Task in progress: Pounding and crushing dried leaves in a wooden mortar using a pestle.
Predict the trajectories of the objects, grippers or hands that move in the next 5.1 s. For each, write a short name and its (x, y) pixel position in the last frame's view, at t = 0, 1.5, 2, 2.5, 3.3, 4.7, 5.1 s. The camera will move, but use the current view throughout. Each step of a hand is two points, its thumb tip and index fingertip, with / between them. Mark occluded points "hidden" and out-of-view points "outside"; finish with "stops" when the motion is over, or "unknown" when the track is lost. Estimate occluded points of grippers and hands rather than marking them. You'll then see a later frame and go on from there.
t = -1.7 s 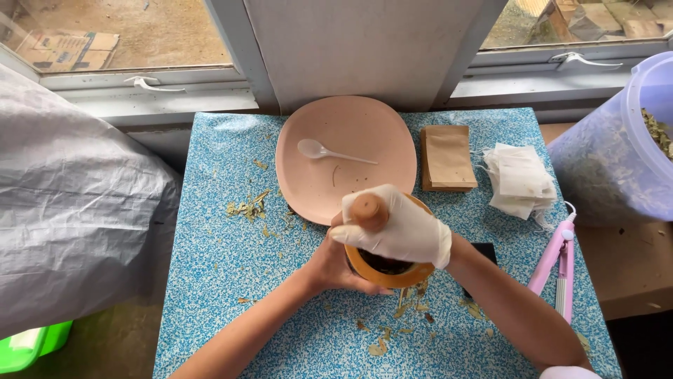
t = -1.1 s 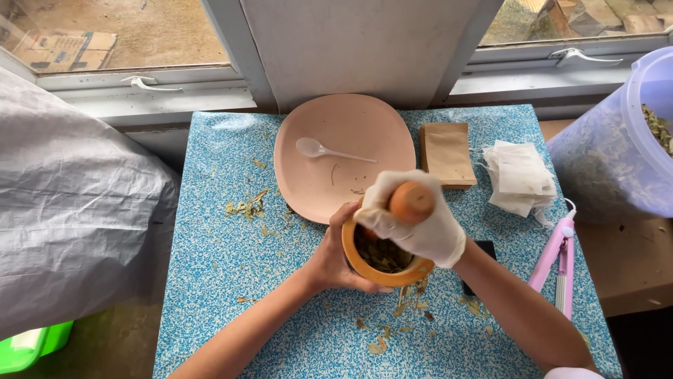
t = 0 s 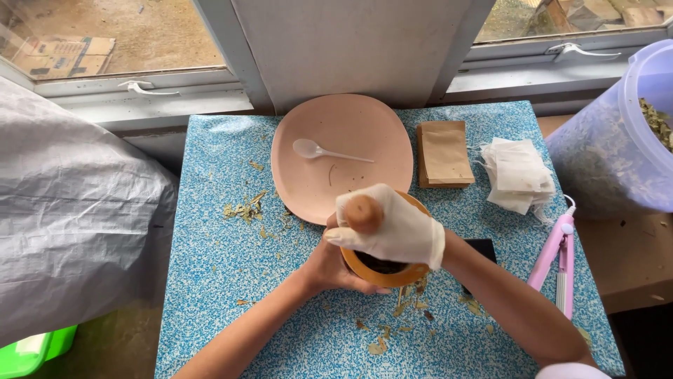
wooden pestle: (365, 215) (386, 235) (403, 223) (415, 234) (399, 235) (417, 233) (399, 223)
left hand: (379, 292)/(352, 209) (382, 293)/(351, 201) (335, 231)/(375, 194) (419, 182)/(404, 205) (415, 176)/(402, 209) (420, 177)/(407, 209) (417, 183)/(403, 207)
right hand: (328, 234)/(348, 240) (342, 241)/(365, 247) (359, 248)/(374, 238) (440, 236)/(432, 250) (376, 224)/(421, 264) (395, 217)/(429, 269) (369, 198)/(411, 247)

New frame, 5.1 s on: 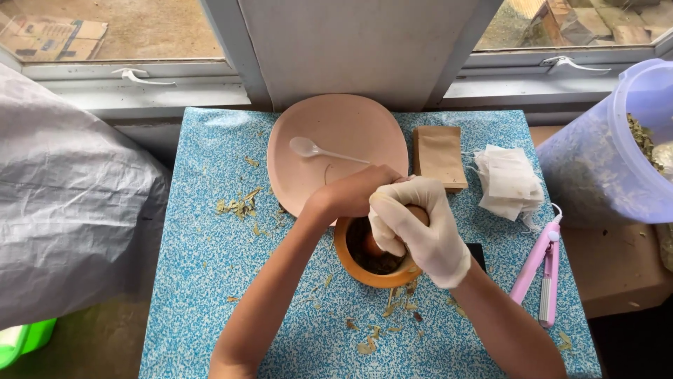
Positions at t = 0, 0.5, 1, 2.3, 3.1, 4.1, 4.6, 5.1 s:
wooden pestle: (394, 230) (397, 222) (390, 231) (401, 243) (391, 226) (397, 238) (408, 249) (401, 247)
right hand: (365, 204)/(405, 253) (367, 195)/(399, 246) (344, 213)/(389, 257) (366, 225)/(416, 255) (352, 208)/(395, 249) (363, 221)/(402, 267) (376, 216)/(414, 270) (363, 214)/(392, 264)

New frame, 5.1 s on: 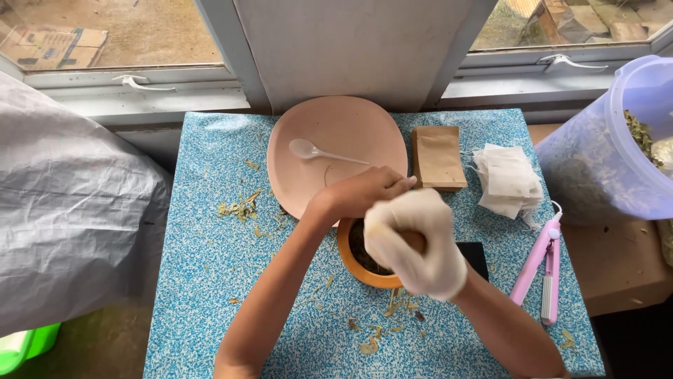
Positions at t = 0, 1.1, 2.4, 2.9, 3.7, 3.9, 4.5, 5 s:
wooden pestle: (402, 242) (393, 216) (404, 240) (394, 221) (410, 245) (393, 220) (388, 225) (408, 233)
left hand: (410, 194)/(401, 208) (399, 203)/(399, 206) (415, 179)/(402, 208) (403, 198)/(391, 210) (413, 179)/(399, 208) (401, 202)/(401, 206) (399, 205)/(400, 200) (415, 180)/(404, 209)
right hand: (364, 210)/(393, 259) (364, 178)/(395, 232) (358, 233)/(395, 268) (348, 204)/(396, 243) (364, 227)/(397, 275) (348, 200)/(388, 247) (344, 187)/(385, 242) (378, 209)/(403, 269)

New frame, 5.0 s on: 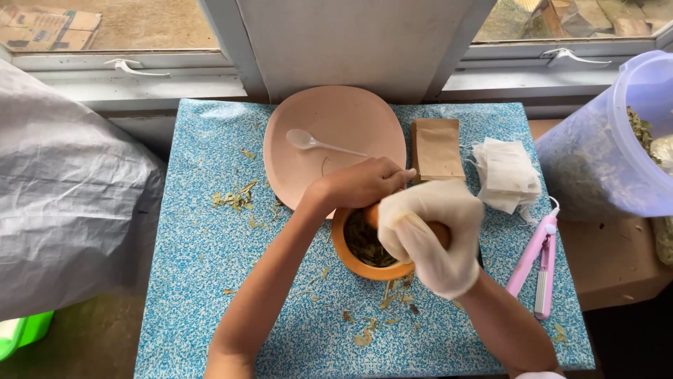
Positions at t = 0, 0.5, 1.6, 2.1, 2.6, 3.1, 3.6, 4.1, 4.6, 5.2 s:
wooden pestle: (408, 226) (397, 225) (376, 226) (382, 215) (393, 215) (431, 228) (419, 227) (407, 217) (399, 229) (401, 230)
left hand: (414, 174)/(403, 203) (402, 191)/(396, 202) (413, 175)/(399, 201) (395, 203)/(396, 201) (402, 189)/(400, 203) (417, 174)/(387, 196) (415, 178)/(401, 205) stops
right hand: (378, 202)/(401, 263) (357, 191)/(395, 247) (328, 213)/(372, 250) (365, 162)/(387, 213) (346, 198)/(387, 243) (405, 221)/(439, 260) (404, 210)/(422, 259) (383, 203)/(401, 244) (359, 227)/(385, 259) (403, 230)/(412, 268)

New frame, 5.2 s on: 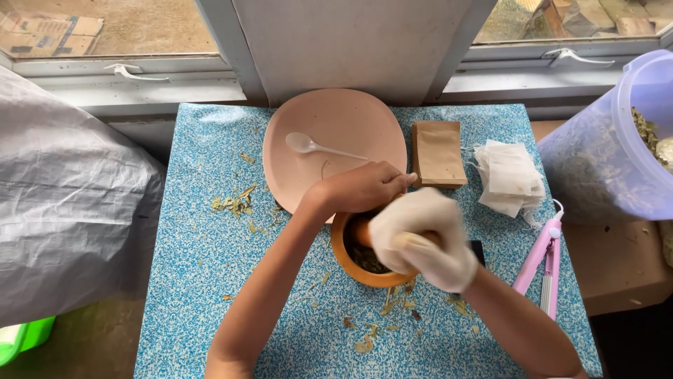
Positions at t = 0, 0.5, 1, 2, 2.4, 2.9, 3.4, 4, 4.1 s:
wooden pestle: (397, 237) (392, 267) (405, 256) (406, 241) (397, 227) (395, 227) (392, 226) (394, 238) (401, 240)
left hand: (412, 177)/(402, 207) (416, 176)/(386, 199) (408, 177)/(401, 208) (411, 180)/(398, 206) (408, 186)/(398, 205) (406, 193)/(398, 205) (408, 186)/(398, 204) stops
right hand: (399, 238)/(410, 275) (357, 285)/(381, 303) (383, 258)/(409, 293) (405, 193)/(425, 248) (398, 179)/(411, 245) (386, 182)/(405, 231) (393, 178)/(406, 239) (392, 187)/(414, 236) (410, 185)/(431, 234)

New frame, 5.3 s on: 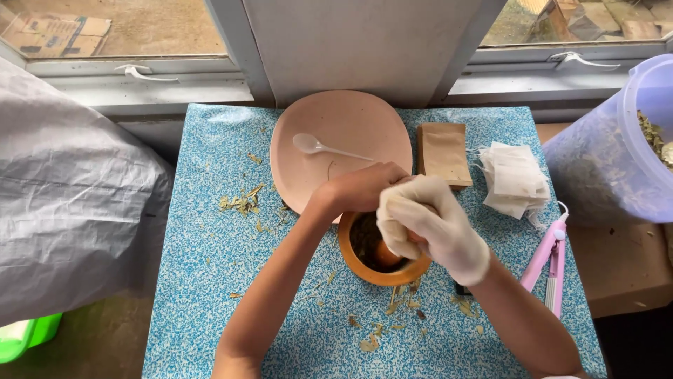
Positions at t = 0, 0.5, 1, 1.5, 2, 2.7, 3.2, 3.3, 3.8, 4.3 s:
wooden pestle: (400, 240) (404, 230) (397, 234) (404, 238) (396, 231) (400, 236) (416, 233) (414, 238) (410, 221) (406, 221)
left hand: (417, 183)/(401, 208) (418, 179)/(396, 206) (413, 193)/(400, 208) (415, 180)/(401, 207) (408, 191)/(394, 206) (412, 193)/(399, 208) (421, 178)/(400, 207) (421, 179)/(401, 208) (411, 192)/(401, 204) (413, 197)/(406, 207)
right hand: (391, 202)/(408, 250) (378, 218)/(407, 262) (379, 193)/(405, 246) (369, 222)/(405, 264) (391, 182)/(407, 234) (382, 198)/(415, 251) (380, 219)/(408, 264) (380, 228)/(415, 274) (389, 184)/(427, 224) (382, 192)/(414, 241)

